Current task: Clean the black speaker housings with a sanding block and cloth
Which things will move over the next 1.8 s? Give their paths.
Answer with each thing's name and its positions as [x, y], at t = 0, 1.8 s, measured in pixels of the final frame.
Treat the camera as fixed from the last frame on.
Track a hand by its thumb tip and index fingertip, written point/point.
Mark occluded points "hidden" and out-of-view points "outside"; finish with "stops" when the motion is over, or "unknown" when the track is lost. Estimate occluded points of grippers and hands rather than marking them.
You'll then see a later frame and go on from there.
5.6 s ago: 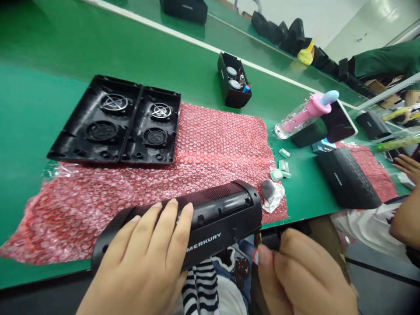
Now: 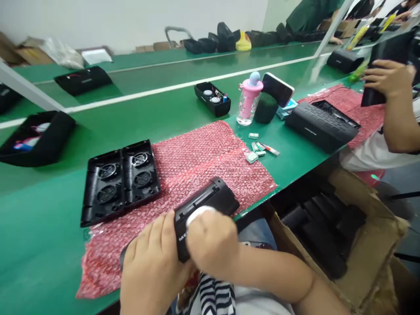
black speaker housing: [184, 223] [136, 128]
white cloth: [199, 215] [236, 176]
left hand: [183, 241]/[172, 214] [105, 122]/[131, 128]
right hand: [208, 215]/[205, 226] [248, 183]/[248, 175]

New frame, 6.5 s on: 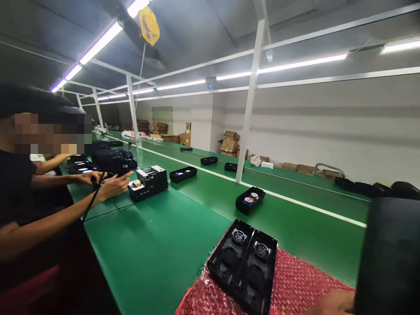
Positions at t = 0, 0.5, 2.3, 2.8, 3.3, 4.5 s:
black speaker housing: hidden [345, 289] outside outside outside [377, 312]

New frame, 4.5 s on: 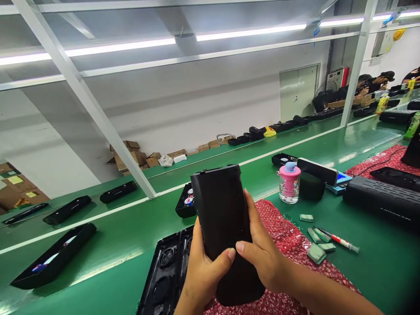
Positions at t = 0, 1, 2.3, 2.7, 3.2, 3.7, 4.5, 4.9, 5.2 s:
left hand: [236, 243]/[211, 214] [242, 262]/[202, 214] [237, 257]/[204, 217] stops
right hand: [236, 244]/[243, 191] [231, 264]/[240, 188] [232, 260]/[240, 193] stops

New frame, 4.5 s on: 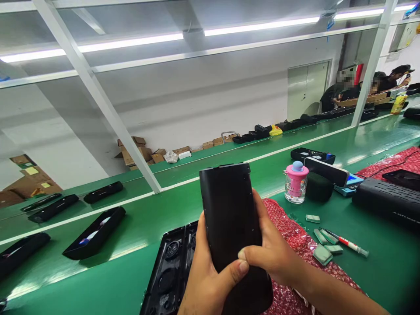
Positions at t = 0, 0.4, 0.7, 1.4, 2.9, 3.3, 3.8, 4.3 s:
left hand: [246, 251]/[212, 212] [246, 252]/[212, 214] [246, 252]/[212, 214] [247, 247]/[212, 213] [246, 250]/[214, 213] [250, 251]/[212, 212] [250, 249]/[214, 211] [246, 242]/[209, 212]
right hand: [241, 256]/[246, 191] [242, 255]/[247, 191] [241, 256]/[247, 190] [240, 252]/[245, 189] [239, 252]/[245, 190] [243, 254]/[246, 191] [244, 250]/[245, 191] [238, 244]/[245, 193]

